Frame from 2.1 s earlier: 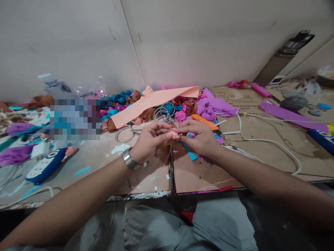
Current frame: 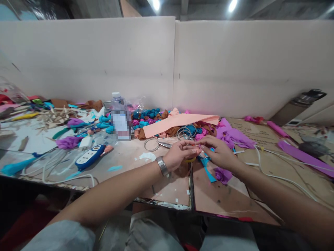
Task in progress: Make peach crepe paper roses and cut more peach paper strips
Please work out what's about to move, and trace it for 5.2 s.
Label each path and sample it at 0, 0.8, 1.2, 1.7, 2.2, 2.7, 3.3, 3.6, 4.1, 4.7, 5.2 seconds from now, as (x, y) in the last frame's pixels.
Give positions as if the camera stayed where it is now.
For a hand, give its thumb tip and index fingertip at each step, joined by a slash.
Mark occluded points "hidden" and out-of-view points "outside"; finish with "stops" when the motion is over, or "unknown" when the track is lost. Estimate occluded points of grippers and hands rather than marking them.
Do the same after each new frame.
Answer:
small peach crepe paper rose: (200, 152) (205, 181) (205, 188) (206, 185) (206, 179) (207, 167) (201, 152) (199, 148) (202, 154) stops
thin floral wire: hidden hidden hidden hidden hidden (255, 76) (224, 131) (218, 145) (209, 154) stops
left hand: (199, 151)/(196, 144) (209, 185)/(211, 180) (208, 192)/(211, 186) (207, 188)/(211, 183) (208, 183)/(209, 177) (206, 169)/(205, 158) (200, 152)/(196, 146) (198, 148)/(195, 143) (201, 156)/(198, 149) (204, 154)/(205, 150) (203, 156)/(204, 153)
right hand: (202, 146)/(195, 145) (187, 132)/(182, 132) (170, 139)/(170, 140) (176, 130)/(173, 129) (192, 102)/(193, 103) (245, 79)/(251, 79) (223, 127)/(224, 126) (216, 143)/(218, 150) (206, 157)/(205, 151) stops

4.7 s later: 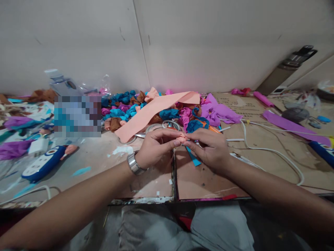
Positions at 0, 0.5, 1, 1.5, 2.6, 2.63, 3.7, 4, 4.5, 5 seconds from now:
thin floral wire: (188, 139) (189, 141) (189, 141) (186, 144) (189, 132) (189, 133) (188, 138) (187, 140) (187, 140) (189, 143)
left hand: (183, 142)/(184, 136) (182, 143)/(184, 139) (181, 141)/(182, 138) (184, 149)/(181, 140) (179, 138)/(175, 132) (179, 138)/(175, 133) (181, 141)/(178, 138) (181, 141)/(179, 137) (181, 142)/(180, 137) (184, 147)/(183, 142)
right hand: (186, 144)/(181, 138) (187, 143)/(181, 138) (185, 144)/(182, 137) (185, 144)/(182, 143) (196, 132)/(191, 133) (195, 132)/(192, 134) (195, 139)/(194, 139) (190, 143)/(190, 144) (191, 142)/(191, 143) (192, 146)/(197, 149)

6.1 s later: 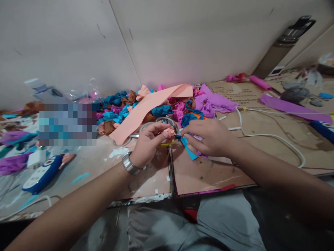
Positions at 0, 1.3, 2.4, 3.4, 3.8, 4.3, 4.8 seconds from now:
small peach crepe paper rose: (170, 132) (171, 140) (173, 136) (176, 133) (178, 126) (174, 133) (173, 132)
left hand: (170, 133)/(170, 127) (176, 141)/(173, 137) (178, 138)/(176, 134) (180, 137)/(175, 131) (182, 128)/(177, 126) (179, 136)/(173, 129) (178, 136)/(177, 130)
right hand: (186, 136)/(184, 137) (178, 143)/(174, 138) (180, 140)/(174, 137) (183, 136)/(180, 135) (182, 134)/(180, 127) (184, 129)/(179, 129) (185, 132)/(183, 134)

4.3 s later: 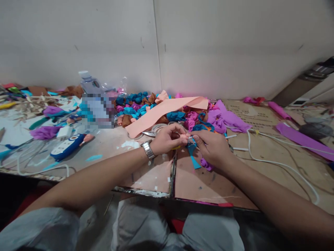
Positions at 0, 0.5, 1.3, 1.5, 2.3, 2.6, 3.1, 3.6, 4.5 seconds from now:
left hand: (189, 142)/(184, 135) (188, 142)/(188, 136) (188, 141)/(187, 136) (188, 142)/(188, 138) (187, 141)/(187, 138) (187, 143)/(188, 138) (188, 145)/(189, 138) (188, 145)/(188, 138) (188, 137)/(192, 133)
right hand: (195, 137)/(189, 136) (194, 140)/(192, 141) (194, 142)/(190, 140) (194, 143)/(190, 141) (193, 143)/(191, 141) (193, 143)/(191, 142) (194, 144)/(192, 144) (194, 144)/(189, 142) (196, 140)/(193, 140)

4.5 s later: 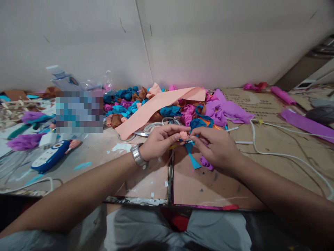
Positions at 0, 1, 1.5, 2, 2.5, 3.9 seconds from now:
small peach crepe paper rose: (184, 135) (185, 141) (185, 140) (187, 143) (187, 138) (185, 140)
left hand: (184, 136)/(189, 130) (185, 141)/(186, 139) (185, 141)/(187, 138) (187, 147)/(189, 141) (186, 139)/(187, 134) (186, 145)/(185, 135)
right hand: (193, 138)/(190, 138) (195, 142)/(191, 143) (195, 142)/(192, 144) (193, 141)/(193, 145) (195, 140)/(192, 140) (187, 141)/(186, 139)

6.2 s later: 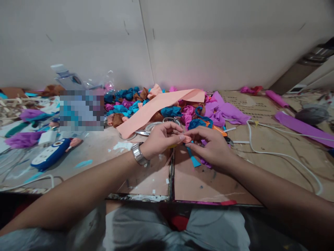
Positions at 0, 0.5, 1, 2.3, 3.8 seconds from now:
left hand: (187, 138)/(182, 133) (185, 138)/(183, 134) (188, 143)/(185, 136) (187, 143)/(179, 130) (190, 144)/(187, 135)

